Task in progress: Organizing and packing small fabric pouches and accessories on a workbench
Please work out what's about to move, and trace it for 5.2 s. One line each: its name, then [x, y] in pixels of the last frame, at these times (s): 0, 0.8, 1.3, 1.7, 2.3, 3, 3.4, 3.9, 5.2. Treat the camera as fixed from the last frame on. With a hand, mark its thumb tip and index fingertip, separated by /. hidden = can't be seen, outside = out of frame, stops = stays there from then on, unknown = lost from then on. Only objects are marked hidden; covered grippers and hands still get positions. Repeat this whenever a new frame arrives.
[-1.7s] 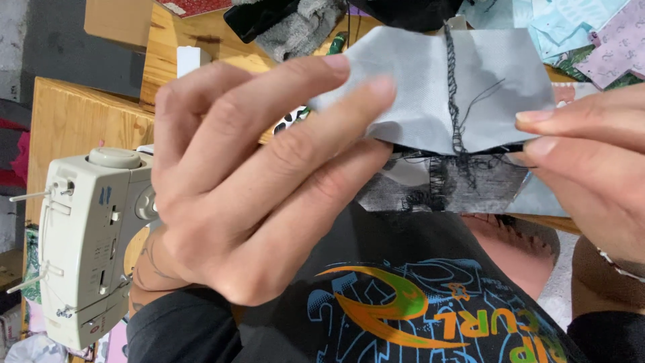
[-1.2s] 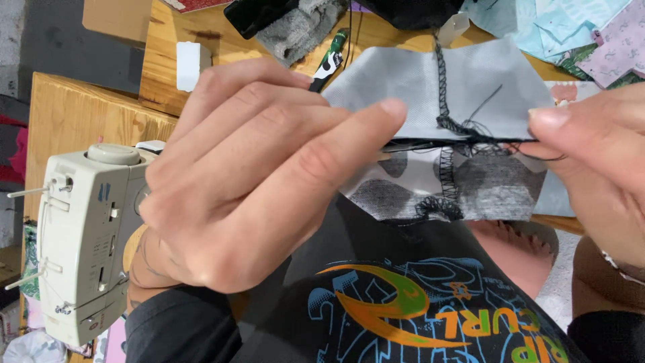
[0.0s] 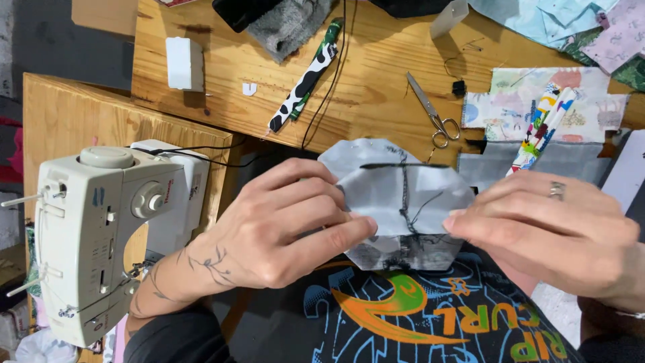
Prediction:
grey inside-out cow-print fabric pouch: [398, 202] [399, 179] [399, 179] [394, 179] [404, 178] [406, 176] [410, 177] [422, 185] [441, 179]
left hand: [367, 226]/[366, 219] [368, 181]/[366, 173] [366, 186]/[367, 185] [365, 179]/[362, 182] [366, 176]/[368, 172] [408, 182]/[413, 143] [413, 182]/[409, 167] [429, 196]/[428, 184] [426, 197]/[416, 181]
right hand: [457, 226]/[447, 220] [454, 181]/[444, 177] [457, 186]/[417, 210] [450, 202]/[406, 197] [441, 194]/[412, 189] [469, 184]/[441, 200] [455, 179]/[458, 163] [433, 196]/[438, 172] [460, 189]/[457, 170]

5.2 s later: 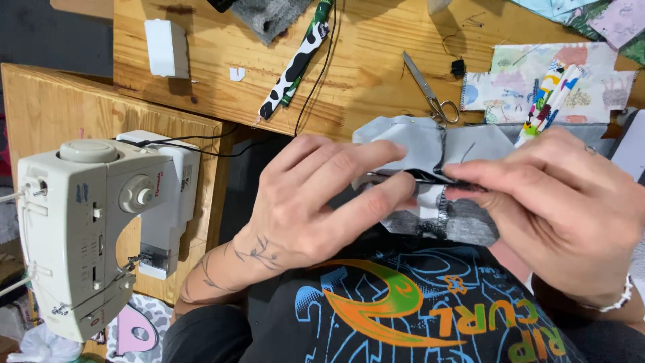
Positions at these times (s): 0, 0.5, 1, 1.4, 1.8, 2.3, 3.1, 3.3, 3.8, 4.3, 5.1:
grey inside-out cow-print fabric pouch: [433, 176] [441, 175] [442, 172] [424, 170] [420, 162] [438, 158] [376, 81] [372, 80] [378, 84] stops
black and white cow-print strap: [293, 70] [293, 70] [293, 70] [293, 70] [293, 70] [293, 70] [293, 70] [293, 70] [293, 70] [298, 61] [367, 204]
left hand: [415, 199]/[405, 180] [416, 184]/[416, 169] [427, 173]/[424, 176] [407, 173]/[410, 177] [374, 169]/[404, 164] [444, 206]/[459, 193] [373, 218]/[373, 214] [374, 233]/[371, 227] [313, 169]/[309, 159] [291, 87]/[283, 73] [323, 204]/[318, 214]
right hand: [454, 184]/[451, 164] [460, 186]/[454, 167] [464, 163]/[450, 161] [453, 161]/[440, 167] [444, 171]/[446, 173] [482, 180]/[467, 184] [395, 129]/[394, 132] [389, 146]/[390, 140] [375, 55]/[368, 52] [312, 45]/[308, 44] [423, 206]/[420, 197]

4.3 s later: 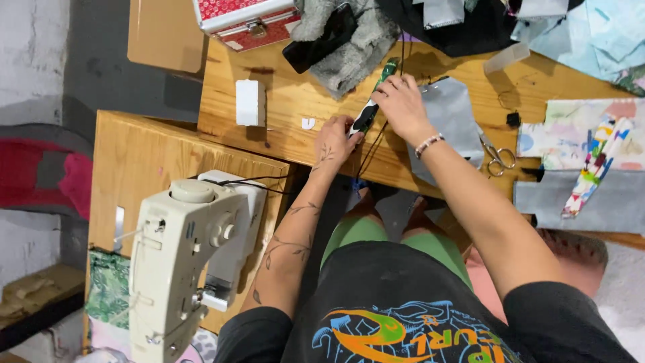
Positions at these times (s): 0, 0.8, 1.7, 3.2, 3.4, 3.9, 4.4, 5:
black and white cow-print strap: [367, 112] [447, 244] [490, 291] [493, 308] [494, 311] [492, 305] [490, 303] [482, 272]
left hand: [360, 134]/[352, 122] [406, 243]/[398, 252] [440, 293]/[448, 293] [492, 288]/[490, 286] [508, 298]/[500, 303] [498, 294]/[487, 299] [513, 313]/[503, 312] [499, 291]/[488, 275]
right hand: [379, 99]/[376, 98] [501, 247]/[498, 238] [518, 293]/[544, 262] [511, 294]/[498, 290] [499, 291]/[490, 288] [502, 300]/[502, 285] [506, 296]/[503, 292] [503, 285]/[502, 283]

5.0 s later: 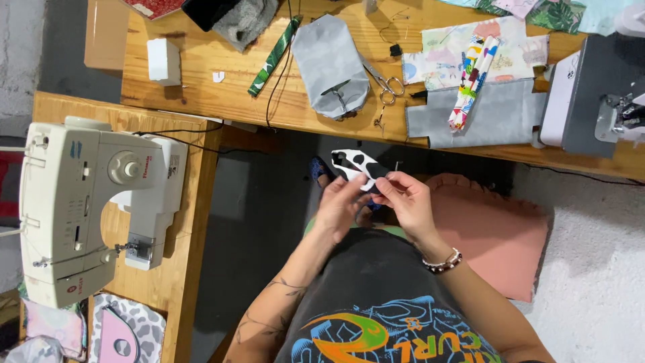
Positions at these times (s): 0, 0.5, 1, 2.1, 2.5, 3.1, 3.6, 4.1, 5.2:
grey inside-out cow-print fabric pouch: [331, 67] [331, 67] [331, 67] [331, 67] [331, 67] [333, 59] [333, 52] [328, 48] [331, 32]
black and white cow-print strap: [358, 168] [342, 167] [333, 167] [355, 167] [353, 215] [391, 175] [388, 154] [366, 116] [394, 94]
left hand: [365, 177]/[364, 172] [361, 174]/[355, 178] [355, 174]/[347, 178] [373, 192]/[348, 165] [371, 232]/[365, 218] [351, 125]/[350, 117] [345, 91]/[347, 85] [337, 93]/[348, 90] [325, 36]/[322, 32]
right hand: [379, 181]/[382, 181] [385, 188]/[382, 186] [370, 198]/[383, 156] [385, 176]/[374, 173] [369, 219]/[359, 221] [401, 189]/[408, 186] [397, 165]/[407, 165] [376, 127]/[381, 123] [389, 113]/[394, 113]

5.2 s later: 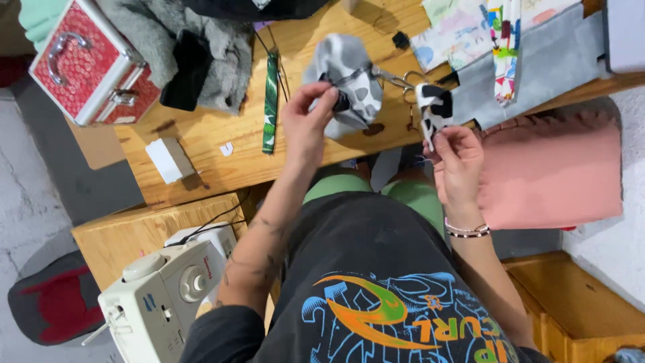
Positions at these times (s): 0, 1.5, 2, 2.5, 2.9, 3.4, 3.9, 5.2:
grey inside-out cow-print fabric pouch: [343, 86] [352, 123] [354, 123] [358, 119] [348, 131] [353, 147] [354, 146] [341, 129]
black and white cow-print strap: [433, 111] [371, 59] [372, 57] [381, 43] [362, 58] [334, 91] [390, 66] [394, 227]
left hand: [337, 90]/[329, 85] [328, 154]/[323, 150] [337, 162]/[327, 150] [342, 170]/[340, 169] [339, 187]/[332, 186] [325, 162]/[324, 152] [323, 153]/[329, 148] [318, 147]/[320, 137]
right hand: [436, 134]/[443, 132] [380, 98]/[391, 72] [380, 97]/[392, 71] [394, 89]/[400, 61] [379, 98]/[377, 75] [359, 124]/[353, 92] [385, 108]/[412, 68] [364, 210]/[378, 211]

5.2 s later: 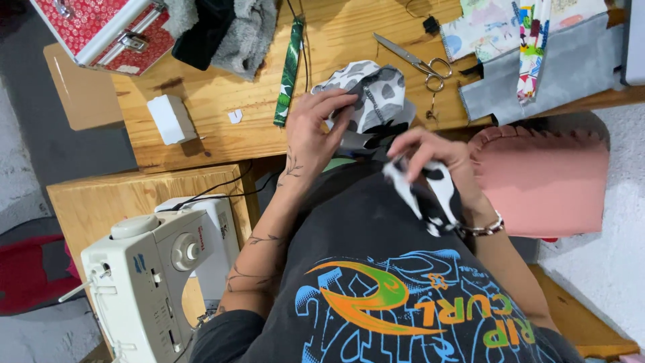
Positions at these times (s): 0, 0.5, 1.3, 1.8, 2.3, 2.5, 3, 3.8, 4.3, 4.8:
grey inside-out cow-print fabric pouch: [365, 103] [359, 102] [362, 50] [361, 51] [364, 65] stops
black and white cow-print strap: [425, 197] [446, 220] [490, 259] [416, 125] [411, 138] [400, 152] [412, 168] [428, 184] [400, 149] [411, 149]
left hand: [352, 108]/[357, 96] [335, 103]/[349, 100] [350, 79]/[358, 70] [361, 94]/[370, 84] [382, 152]/[387, 148] [374, 152]/[376, 162] [408, 157]/[405, 163] [424, 188]/[412, 182] [403, 175]/[398, 169] [422, 171]/[422, 175]
right hand: [395, 177]/[409, 180] [422, 195]/[419, 161] [467, 265]/[441, 238] [410, 136]/[408, 133] [421, 132]/[415, 143] [422, 145]/[408, 152] [421, 154]/[420, 163] [420, 181]/[418, 180] [428, 161]/[434, 142] [425, 167]/[422, 163]

